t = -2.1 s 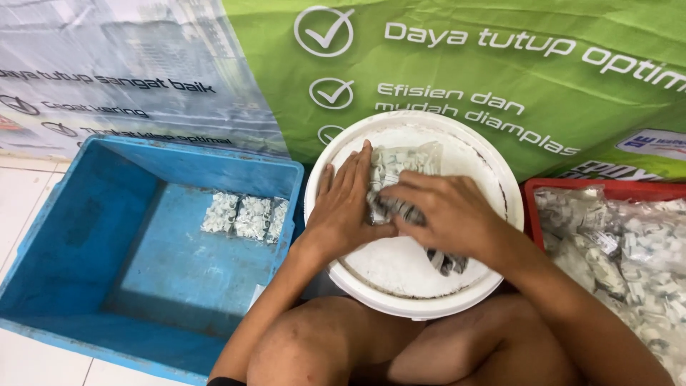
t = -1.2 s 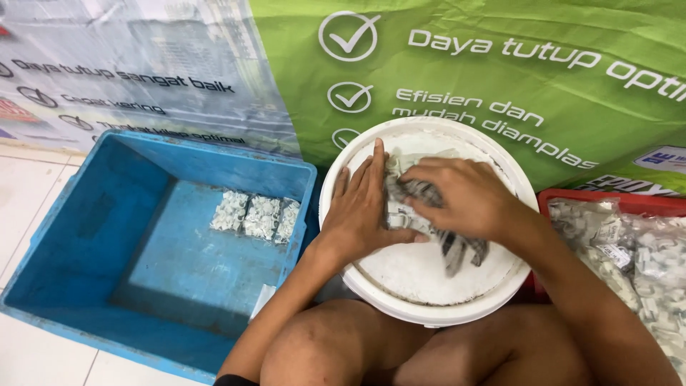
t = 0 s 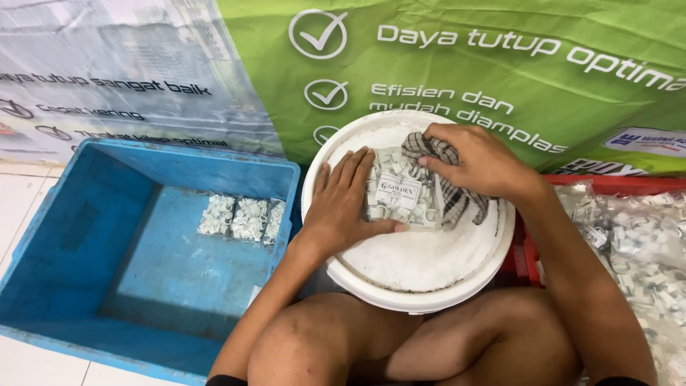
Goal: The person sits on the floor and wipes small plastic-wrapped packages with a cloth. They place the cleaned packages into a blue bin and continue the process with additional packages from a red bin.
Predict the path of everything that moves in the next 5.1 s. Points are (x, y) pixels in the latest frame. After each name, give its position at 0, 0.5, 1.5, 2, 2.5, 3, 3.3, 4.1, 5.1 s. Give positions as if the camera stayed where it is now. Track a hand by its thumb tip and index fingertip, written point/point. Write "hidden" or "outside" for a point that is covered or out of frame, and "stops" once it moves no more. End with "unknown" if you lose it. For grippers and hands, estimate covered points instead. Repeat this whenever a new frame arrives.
grey checked cloth: (450, 180) (461, 180) (470, 182) (444, 220) (410, 219) (413, 207) (420, 179) (437, 206) (456, 196)
labelled plastic packet of white clips: (402, 189) (402, 188) (402, 187) (399, 181) (400, 174) (390, 192) (395, 190) (402, 200) (400, 183)
left hand: (402, 229)/(371, 155) (404, 230)/(371, 154) (404, 230)/(371, 154) (397, 231)/(370, 154) (395, 230)/(370, 155) (405, 228)/(357, 138) (405, 231)/(352, 136) (403, 239)/(379, 155) (407, 222)/(366, 151)
right hand: (428, 165)/(420, 144) (433, 176)/(422, 161) (437, 188)/(427, 173) (410, 222)/(398, 209) (389, 218)/(377, 198) (386, 200)/(376, 185) (396, 169)/(400, 156) (404, 194)/(396, 179) (423, 191)/(410, 177)

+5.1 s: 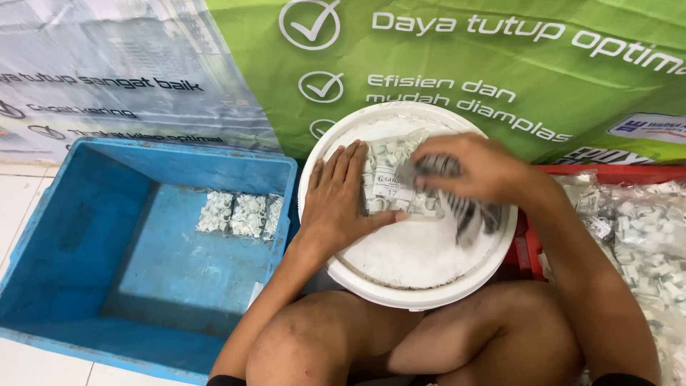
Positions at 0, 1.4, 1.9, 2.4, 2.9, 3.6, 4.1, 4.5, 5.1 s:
grey checked cloth: (456, 191) (433, 212) (437, 189) (431, 181) (437, 178) (429, 178) (419, 160) (409, 176) (405, 191)
right hand: (422, 186)/(409, 171) (412, 218)/(392, 193) (413, 192)/(409, 167) (408, 175)/(409, 152) (415, 160)/(422, 138) (403, 166)/(408, 146) (391, 144)/(401, 125) (383, 169)/(392, 151) (383, 183)/(390, 171)

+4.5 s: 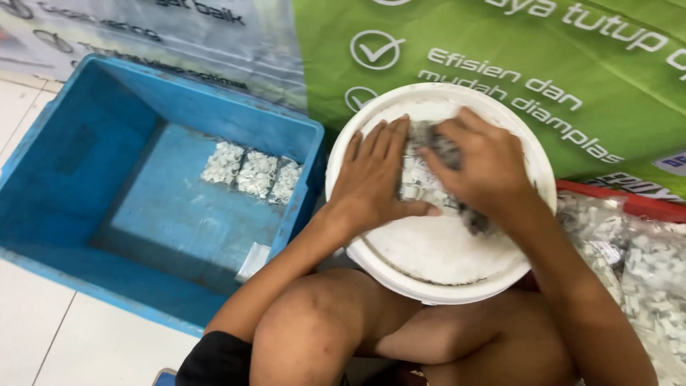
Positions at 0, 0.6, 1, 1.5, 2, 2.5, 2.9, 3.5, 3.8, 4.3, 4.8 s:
grey checked cloth: (448, 166) (436, 181) (486, 180) (486, 207) (502, 191) (506, 199) (491, 188) (444, 205) (485, 152) (498, 136) (498, 147)
labelled plastic packet of white clips: (426, 174) (430, 177) (436, 170) (435, 163) (436, 167) (435, 166) (433, 164) (441, 156) (441, 172) (433, 174) (425, 177)
left hand: (433, 213)/(405, 120) (434, 217)/(407, 115) (435, 213)/(407, 116) (432, 216)/(407, 117) (432, 216)/(406, 115) (431, 215)/(407, 116) (434, 213)/(405, 115) (429, 214)/(417, 112) (433, 216)/(419, 110) (434, 161)/(393, 127) (418, 168)/(390, 155)
right hand: (422, 153)/(436, 135) (419, 167)/(429, 156) (458, 159)/(462, 155) (456, 204)/(452, 191) (469, 185)/(466, 182) (472, 203)/(457, 191) (455, 183)/(450, 179) (422, 194)/(419, 180) (462, 135)/(473, 126) (508, 113)/(516, 86) (445, 153)/(466, 160)

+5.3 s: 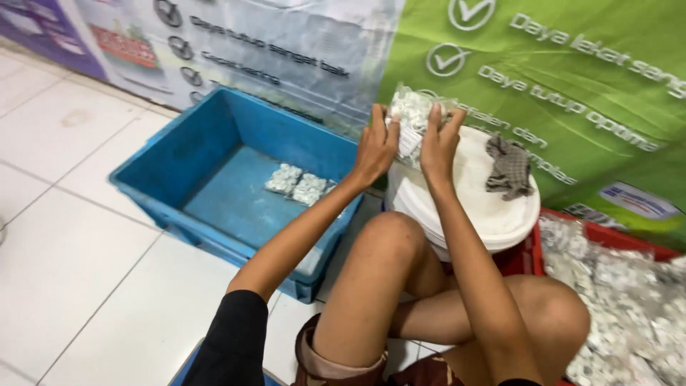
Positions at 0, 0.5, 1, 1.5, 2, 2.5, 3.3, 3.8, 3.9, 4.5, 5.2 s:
labelled plastic packet of white clips: (413, 123) (283, 107) (258, 133) (265, 147) (265, 153) (266, 155) (263, 163) stops
left hand: (397, 119)/(393, 115) (267, 97)/(261, 95) (241, 126)/(239, 128) (251, 155)/(250, 142) (255, 168)/(251, 154) (257, 167)/(253, 157) (344, 118)/(336, 95) (496, 194)/(516, 156) (539, 215)/(552, 189) (555, 262)/(540, 254) (561, 237)/(547, 241)
right hand: (437, 107)/(442, 112) (293, 90)/(308, 99) (256, 135)/(273, 136) (262, 140)/(279, 152) (259, 155)/(278, 154) (262, 160)/(275, 158) (312, 101)/(319, 86) (517, 178)/(536, 160) (553, 204)/(570, 190) (566, 251)/(553, 256) (578, 254)/(578, 243)

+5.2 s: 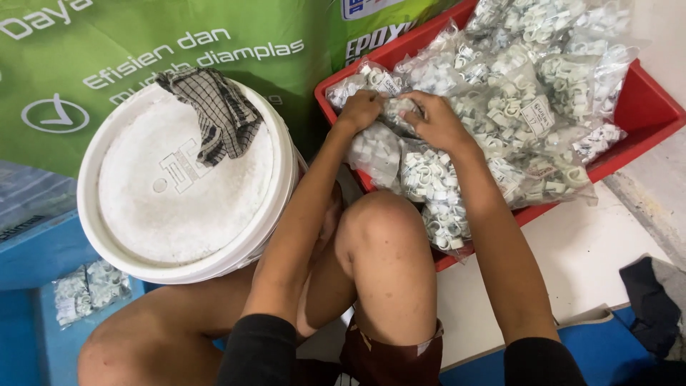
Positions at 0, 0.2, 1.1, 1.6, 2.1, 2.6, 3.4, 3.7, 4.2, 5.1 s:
grey checked cloth: (217, 112) (217, 112) (217, 112) (217, 112) (187, 121) (159, 117) (131, 132) (120, 106) (125, 102) (107, 174)
plastic packet of white clips: (399, 113) (408, 101) (149, 128) (140, 200) (150, 189) (146, 186) (123, 192) stops
left hand: (386, 94)/(383, 105) (396, 66)/(389, 87) (87, 101)/(147, 129) (100, 148)/(14, 119) (183, 181)/(173, 132) (170, 180)/(146, 136) (127, 131)/(129, 106) (94, 126)/(81, 91) (162, 133)/(127, 90) (107, 118)/(117, 114)
right hand: (403, 114)/(395, 100) (415, 90)/(413, 75) (160, 58)/(176, 38) (147, 136)/(124, 92) (208, 102)/(189, 91) (161, 99)/(200, 88) (167, 143)/(162, 137) (193, 118)/(169, 93) (194, 92)/(173, 56) (157, 170)/(135, 126)

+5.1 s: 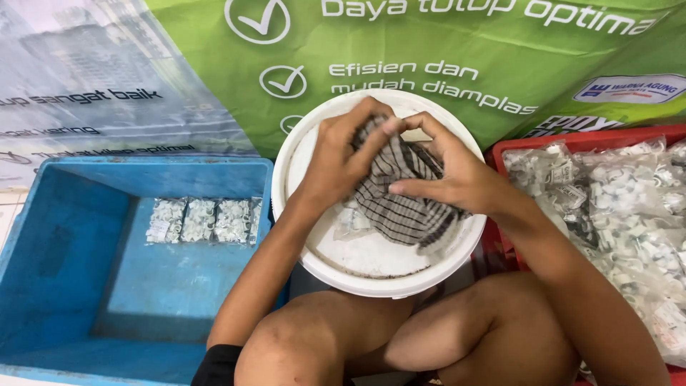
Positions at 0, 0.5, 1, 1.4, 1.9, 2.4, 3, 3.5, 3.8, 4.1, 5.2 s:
grey checked cloth: (402, 188) (418, 163) (422, 144) (399, 155) (393, 177) (402, 163) (400, 161) (387, 173) (403, 159) (384, 146) (363, 166)
plastic packet of white clips: (357, 214) (357, 214) (363, 191) (356, 181) (340, 184) (348, 186) (349, 187) (342, 185) (345, 183) (344, 184) (352, 179)
left hand: (397, 128)/(399, 124) (393, 134)/(400, 121) (377, 155)/(380, 109) (377, 227)/(359, 145) (375, 223)/(351, 144) (373, 220)/(345, 140) (363, 225)/(346, 144) (371, 225)/(343, 142) (373, 223)/(334, 137) stops
right hand: (395, 183)/(394, 136) (406, 183)/(398, 115) (421, 143)/(416, 114) (420, 172)/(378, 154) (409, 203)/(368, 184) (419, 177)/(375, 156) (423, 184)/(378, 160) (405, 195)/(363, 181) (414, 180)/(381, 160) (396, 171)/(362, 147) (386, 188)/(346, 174)

